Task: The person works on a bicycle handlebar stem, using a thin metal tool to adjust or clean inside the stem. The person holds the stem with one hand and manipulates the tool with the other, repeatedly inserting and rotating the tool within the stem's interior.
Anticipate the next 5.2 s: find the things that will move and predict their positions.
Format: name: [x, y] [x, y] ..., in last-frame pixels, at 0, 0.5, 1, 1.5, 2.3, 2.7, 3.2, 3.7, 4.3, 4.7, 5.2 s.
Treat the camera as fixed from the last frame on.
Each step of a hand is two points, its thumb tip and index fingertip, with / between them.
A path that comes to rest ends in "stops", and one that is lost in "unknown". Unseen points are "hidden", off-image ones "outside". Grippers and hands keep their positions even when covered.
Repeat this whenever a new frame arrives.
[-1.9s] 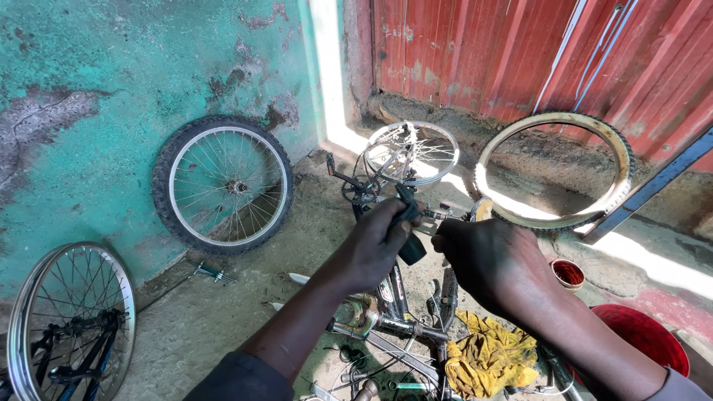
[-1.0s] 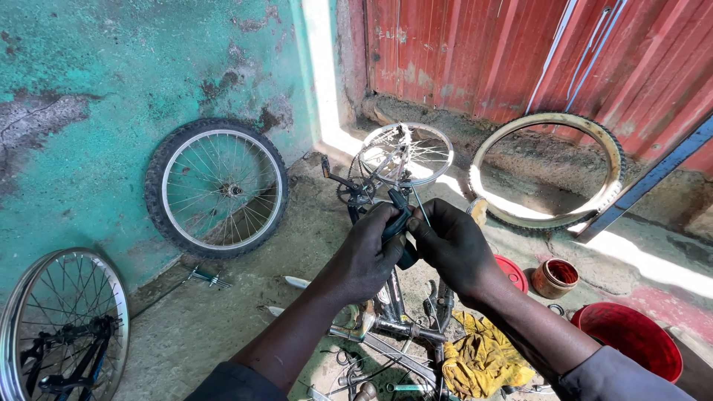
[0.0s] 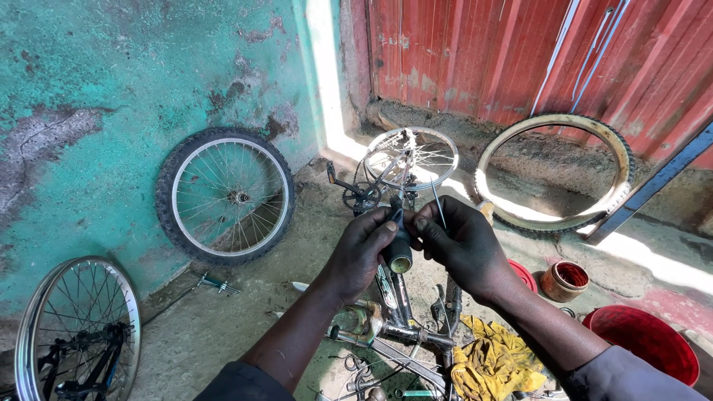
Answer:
black tubular handlebar stem: [398, 239] [392, 239] [402, 247] [406, 239] [372, 230] [368, 231] [364, 231] [365, 237] [371, 235] stops
thin metal tool: [439, 206] [435, 207] [410, 214] [415, 200] [434, 183] [421, 190] [423, 190] [421, 191] [424, 187] [423, 191] [420, 198]
left hand: [397, 221]/[417, 219] [391, 216]/[414, 218] [400, 214]/[413, 238] [398, 194]/[416, 217] [358, 184]/[398, 199] [364, 187]/[382, 207] [373, 190]/[381, 207] [382, 203]/[380, 208] [387, 207]/[380, 206] [368, 190]/[379, 201] [374, 195]/[383, 204]
right hand: [416, 220]/[415, 225] [411, 226]/[412, 228] [406, 224]/[421, 234] [398, 207]/[410, 231] [409, 196]/[400, 202] [395, 212]/[389, 205] [397, 216]/[394, 209] [391, 217]/[390, 209] [395, 217]/[394, 204] [394, 204]/[393, 213] [394, 209]/[399, 220]

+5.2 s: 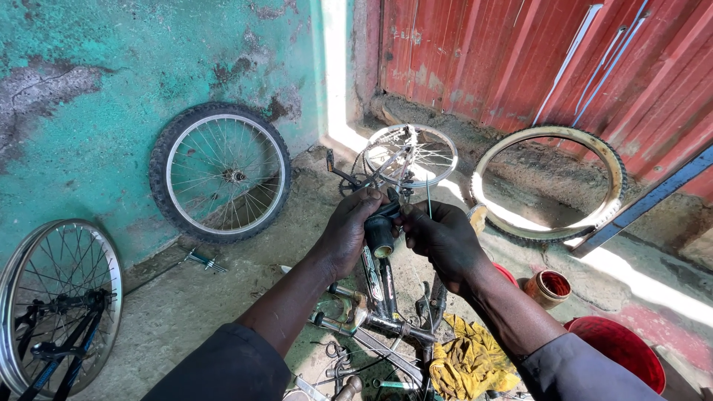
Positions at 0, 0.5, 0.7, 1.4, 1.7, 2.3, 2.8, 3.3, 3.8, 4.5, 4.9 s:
black tubular handlebar stem: [380, 229] [377, 230] [378, 229] [368, 226] [368, 228] [368, 225] [367, 225] [370, 216] [355, 219] [357, 226] [364, 209]
thin metal tool: [429, 199] [431, 198] [427, 198] [405, 205] [406, 207] [402, 208] [406, 208] [406, 212] [414, 201] [402, 230] [411, 211]
left hand: [382, 192]/[390, 202] [388, 206]/[378, 198] [390, 207]/[377, 196] [371, 193]/[384, 199] [372, 193]/[384, 200] [370, 196]/[385, 202] [372, 193]/[387, 200] [368, 186]/[385, 192] [356, 197]/[374, 190] [350, 208]/[376, 198] [375, 224]/[376, 195]
right hand: [401, 208]/[404, 220] [402, 220]/[405, 211] [403, 216]/[400, 212] [395, 216]/[386, 212] [396, 216]/[388, 212] [395, 214]/[391, 210] [396, 213]/[392, 210] [402, 208]/[400, 206] [394, 213]/[394, 215] [391, 223]/[389, 227] [405, 211]/[402, 209]

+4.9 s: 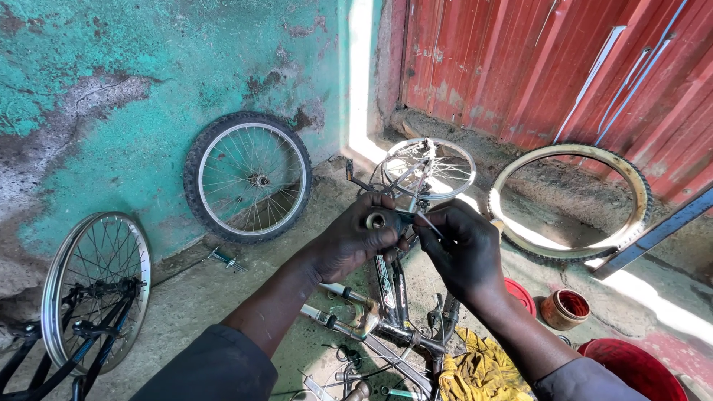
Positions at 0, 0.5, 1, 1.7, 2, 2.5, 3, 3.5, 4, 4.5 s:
black tubular handlebar stem: [384, 222] [382, 224] [380, 224] [384, 229] [384, 225] [385, 226] [381, 229] [383, 229] [384, 228] [395, 239]
thin metal tool: [430, 225] [440, 214] [468, 213] [459, 223] [453, 220] [445, 220] [435, 229] [443, 222] [453, 228] [466, 222]

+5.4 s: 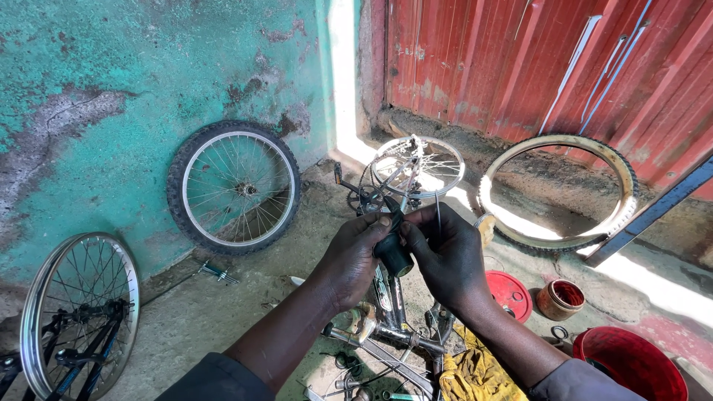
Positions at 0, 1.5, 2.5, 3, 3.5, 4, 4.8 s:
black tubular handlebar stem: [391, 245] [398, 241] [400, 242] [398, 245] [390, 248] [378, 260] [376, 258]
thin metal tool: [438, 213] [449, 208] [455, 203] [454, 202] [450, 198] [440, 205] [433, 211]
left hand: [389, 220]/[400, 223] [381, 216]/[398, 219] [386, 208]/[410, 215] [386, 211]/[409, 221] [378, 219]/[396, 233] [380, 234]/[411, 244] [381, 234]/[408, 249]
right hand: [405, 227]/[404, 222] [406, 224]/[410, 229] [404, 216]/[411, 221] [401, 214]/[411, 223] [404, 219]/[410, 224] [400, 242]/[402, 242] [403, 237]/[400, 234]

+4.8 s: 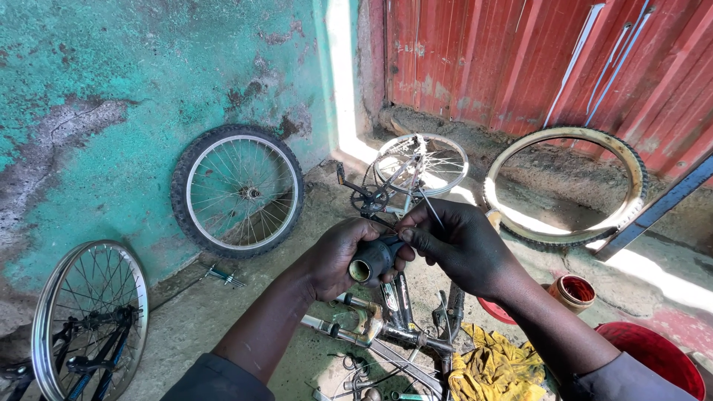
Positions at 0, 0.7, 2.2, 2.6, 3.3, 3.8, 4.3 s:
black tubular handlebar stem: [375, 257] [378, 257] [384, 259] [387, 254] [395, 225] stops
thin metal tool: [431, 208] [432, 209] [424, 215] [448, 205] [435, 206] [438, 207] [436, 201]
left hand: [380, 233]/[408, 248] [385, 232]/[410, 246] [396, 241]/[411, 251] [397, 229]/[412, 238] [394, 220]/[403, 216] stops
right hand: [401, 235]/[399, 233] [405, 239]/[401, 235] [406, 245]/[399, 236] [414, 237]/[413, 215] [405, 220]/[408, 230] stops

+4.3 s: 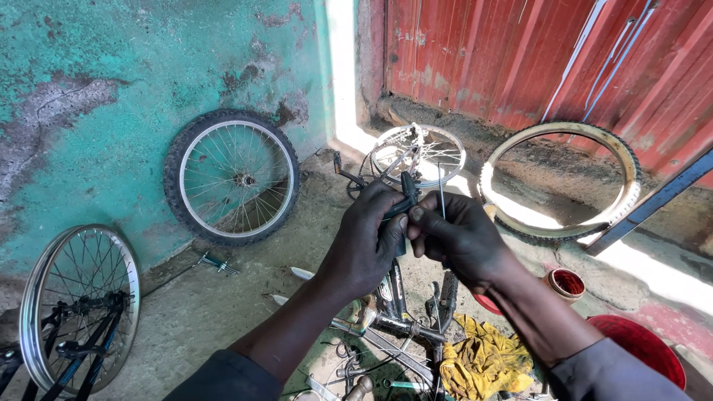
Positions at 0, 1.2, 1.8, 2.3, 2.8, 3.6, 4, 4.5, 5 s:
black tubular handlebar stem: [400, 217] [402, 233] [399, 228] [395, 228] [388, 225] [383, 220] [394, 218] [387, 224] [395, 218]
thin metal tool: [441, 193] [455, 186] [442, 193] [426, 199] [410, 212] [413, 197] [427, 199] [417, 203] [422, 202]
left hand: [400, 208]/[412, 208] [395, 213]/[421, 210] [395, 210]/[421, 212] [385, 210]/[408, 200] [380, 206]/[403, 196] [376, 196]/[381, 194] [386, 195]/[378, 181] [386, 193]/[390, 187] [387, 200]/[390, 178]
right hand: [411, 212]/[414, 222] [442, 193]/[432, 204] [420, 210]/[418, 210] [438, 212]/[428, 220] [431, 217]/[430, 215] [385, 238]/[401, 196] [386, 237]/[416, 194] [381, 246]/[404, 215] [397, 237]/[407, 207]

